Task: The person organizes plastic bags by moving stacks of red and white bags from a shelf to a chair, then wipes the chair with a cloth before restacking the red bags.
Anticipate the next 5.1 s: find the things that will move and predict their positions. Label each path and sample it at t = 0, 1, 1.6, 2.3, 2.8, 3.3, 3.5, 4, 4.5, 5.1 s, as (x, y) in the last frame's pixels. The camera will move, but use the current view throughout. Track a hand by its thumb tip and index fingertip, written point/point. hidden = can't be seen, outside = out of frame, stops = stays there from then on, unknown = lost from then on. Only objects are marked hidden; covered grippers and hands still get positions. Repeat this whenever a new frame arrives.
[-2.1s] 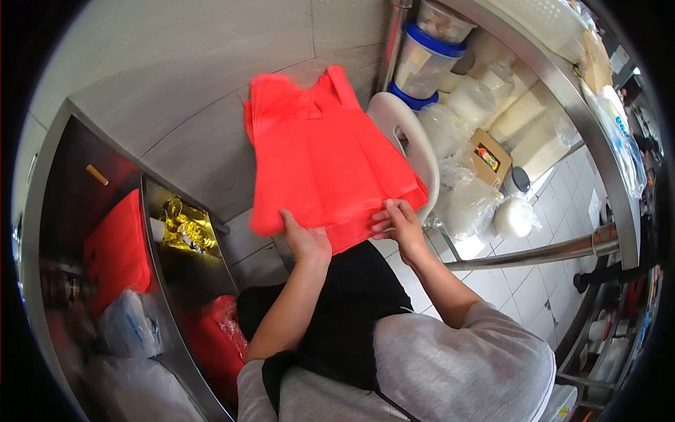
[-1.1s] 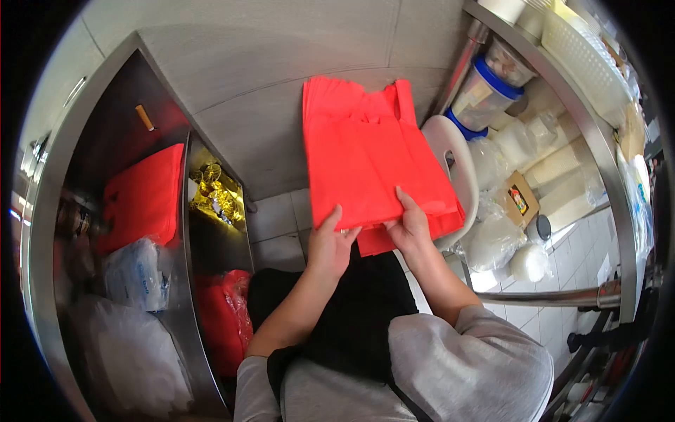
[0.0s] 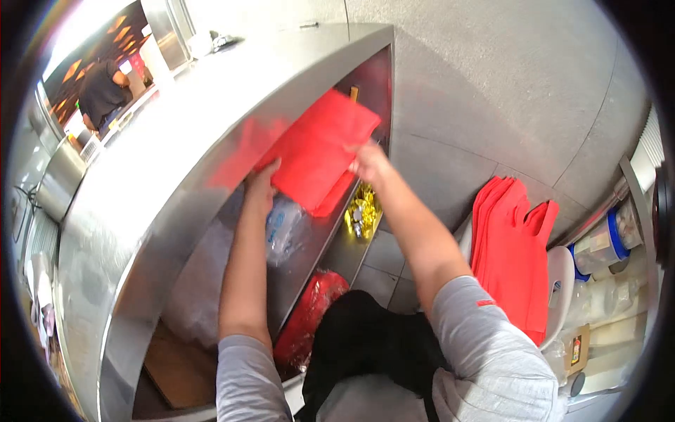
stack of red carrier bags: (314, 148) (320, 165) (312, 165) (311, 159) stops
stack of red carrier bags: (512, 258) (512, 258) (512, 258) (512, 258) (512, 258) (512, 258) (512, 258) (513, 260) (520, 247) (519, 243)
pack of white bags with blue print: (285, 230) (285, 227) (253, 224) (241, 212) stops
left hand: (282, 160)/(263, 149) (290, 200)/(267, 187) (242, 202)/(237, 193) (323, 236)/(298, 216) (490, 315)/(505, 295) (495, 297)/(497, 288) (479, 313)/(495, 297) (488, 291)/(509, 279) (509, 278)/(525, 264) (475, 271)/(473, 261)
right hand: (342, 143)/(344, 129) (358, 157)/(368, 151) (358, 158)/(367, 152) (410, 145)/(420, 139) (538, 312)/(540, 303) (522, 316)/(520, 306) (521, 317)/(522, 306) (515, 325)/(526, 297) (519, 293)/(541, 271) (529, 282)/(536, 270)

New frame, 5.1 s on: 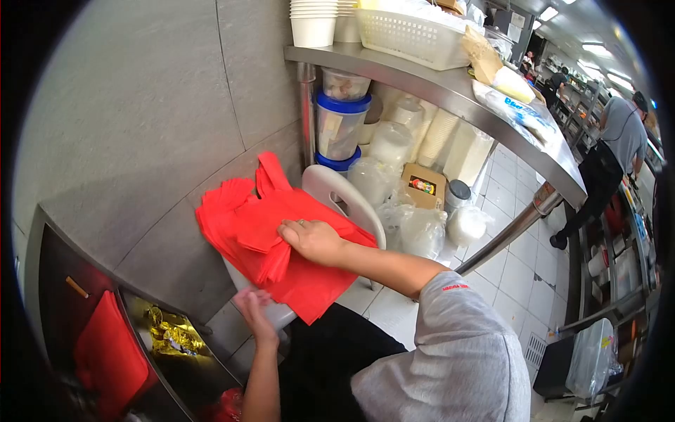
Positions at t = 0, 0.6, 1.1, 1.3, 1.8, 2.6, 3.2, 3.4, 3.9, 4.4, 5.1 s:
stack of red carrier bags: (256, 227) (281, 265) (273, 268) (269, 268) (272, 270) (256, 232) (87, 331) (110, 342) (114, 344) (105, 351) (106, 354)
stack of red carrier bags: hidden hidden hidden hidden hidden hidden (229, 281) (229, 281) (229, 281) (229, 281) (280, 255)
left hand: (251, 294)/(248, 283) (277, 295)/(260, 281) (241, 288)/(247, 280) (240, 288)/(242, 280) (251, 288)/(251, 286) (233, 241)/(215, 241) unknown
right hand: (292, 244)/(285, 230) (326, 322)/(311, 308) (289, 308)/(274, 282) (287, 305)/(277, 275) (289, 343)/(268, 330) (339, 214)/(318, 220) (71, 286)/(68, 286) (98, 309)/(100, 302) (100, 299)/(112, 291) (165, 252)/(169, 252) (317, 229)/(322, 207)

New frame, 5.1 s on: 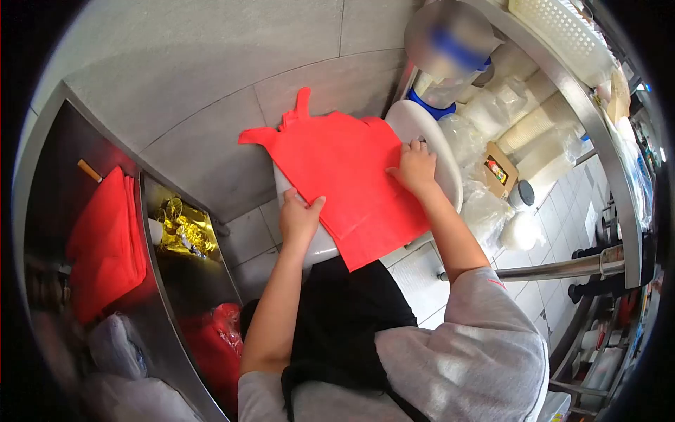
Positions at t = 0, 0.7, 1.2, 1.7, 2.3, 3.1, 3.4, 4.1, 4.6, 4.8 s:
stack of red carrier bags: (348, 185) (358, 177) (366, 188) (362, 189) (365, 174) (338, 200) (331, 202) (198, 197) (93, 255) (109, 248)
left hand: (321, 198)/(296, 191) (318, 200)/(290, 192) (344, 217)/(312, 191) (345, 218)/(315, 191) (335, 200)/(308, 189) (305, 220)/(273, 194) (316, 229)/(292, 189) (144, 215)/(134, 149) (72, 306)/(61, 304) (92, 289)/(83, 291)
right hand: (392, 169)/(407, 148) (402, 152)/(408, 143) (423, 200)/(433, 186) (413, 195)/(418, 177) (393, 138)/(400, 114) (398, 195)/(400, 184) (384, 219)/(390, 201) (295, 186)/(291, 160) (65, 217)/(71, 193) (89, 215)/(99, 197)

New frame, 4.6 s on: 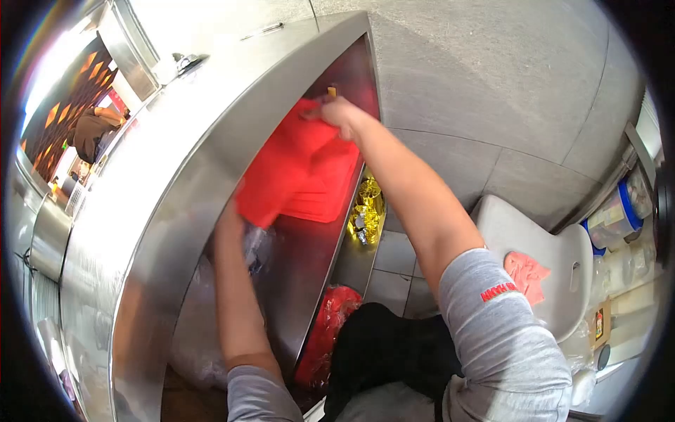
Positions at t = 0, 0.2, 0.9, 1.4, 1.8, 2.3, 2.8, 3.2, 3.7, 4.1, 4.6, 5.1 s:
stack of red carrier bags: (283, 164) (297, 172) (309, 158) (315, 162) (315, 158) (294, 155) (285, 161) stops
stack of red bags with knotted handles: hidden hidden hidden hidden hidden hidden hidden (305, 318) (305, 318) (305, 318) (299, 317) (288, 315)
pink cloth: (525, 276) (525, 276) (525, 276) (525, 276) (525, 276) (525, 276) (525, 276) (525, 276) (525, 276) (525, 276) (525, 276) (513, 268)
crumpled gold foil bags: (366, 211) (366, 211) (366, 211) (366, 211) (366, 211) (366, 211) (366, 211) (361, 206) (365, 208) (365, 194) (365, 208) (365, 208)
left hand: (246, 181)/(223, 167) (269, 186)/(250, 179) (285, 173)/(249, 161) (287, 171)/(271, 157) (300, 180)/(284, 175) (332, 182)/(311, 158) (415, 211)/(412, 193) (378, 225)/(353, 223) (380, 222)/(357, 219) (384, 187)/(349, 177) (329, 309)/(298, 301) (300, 316)/(294, 318)
right hand: (301, 115)/(312, 103) (318, 134)/(331, 130) (324, 119)/(340, 107) (331, 137)/(349, 127) (341, 130)/(361, 115) (427, 185)/(432, 162) (520, 281)/(530, 261) stops

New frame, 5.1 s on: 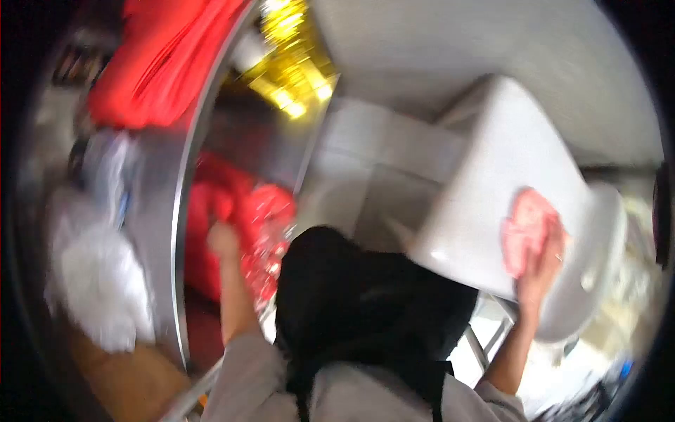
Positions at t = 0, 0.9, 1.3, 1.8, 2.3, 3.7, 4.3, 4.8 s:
stack of red bags with knotted handles: (211, 227) (555, 265) (550, 231) (533, 220) (521, 207) (521, 216) stops
clear plastic package of red bags: (264, 232) (264, 232) (264, 232) (264, 232) (264, 232) (239, 241) (254, 249) (258, 287)
left hand: (227, 224)/(220, 228) (517, 328)/(549, 312) (564, 290)/(584, 272) (547, 271)/(565, 229) (547, 256)/(573, 223) (275, 253)/(258, 238) (226, 266)/(227, 249) (289, 278)/(286, 259)

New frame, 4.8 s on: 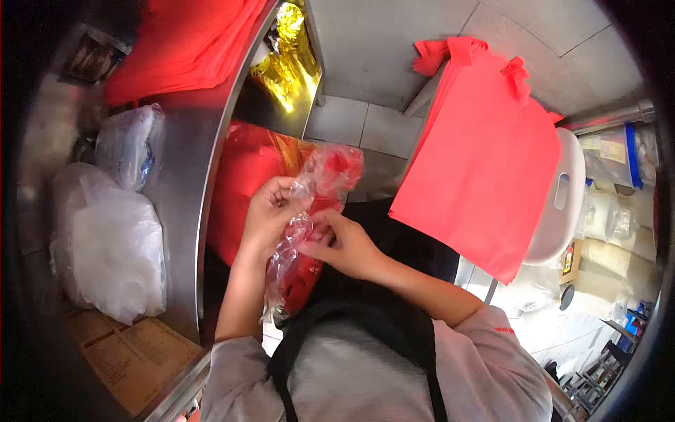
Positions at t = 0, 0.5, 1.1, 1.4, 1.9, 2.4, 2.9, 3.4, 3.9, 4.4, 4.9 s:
clear plastic package of red bags: (280, 211) (294, 204) (315, 215) (264, 232) (262, 237) (273, 223) (289, 212) (323, 199) (340, 149) (442, 107) (491, 180)
left hand: (307, 198)/(304, 184) (312, 203)/(310, 202) (281, 166)/(281, 170) (269, 164)/(269, 173) (272, 162)/(270, 170) (254, 159)/(252, 153) (242, 252)/(261, 247) (260, 261)/(269, 245) (297, 242)/(298, 214) (345, 226)/(334, 163) (475, 184)/(437, 116)
right hand: (304, 246)/(312, 225) (326, 205)/(317, 219) (353, 237)/(353, 215) (343, 224)/(341, 222) (324, 229)/(322, 199) (364, 278)/(337, 264) (306, 189)/(330, 170) (341, 248)/(350, 197) (371, 304)/(396, 259) (470, 345)/(498, 304) (535, 264)/(540, 260)

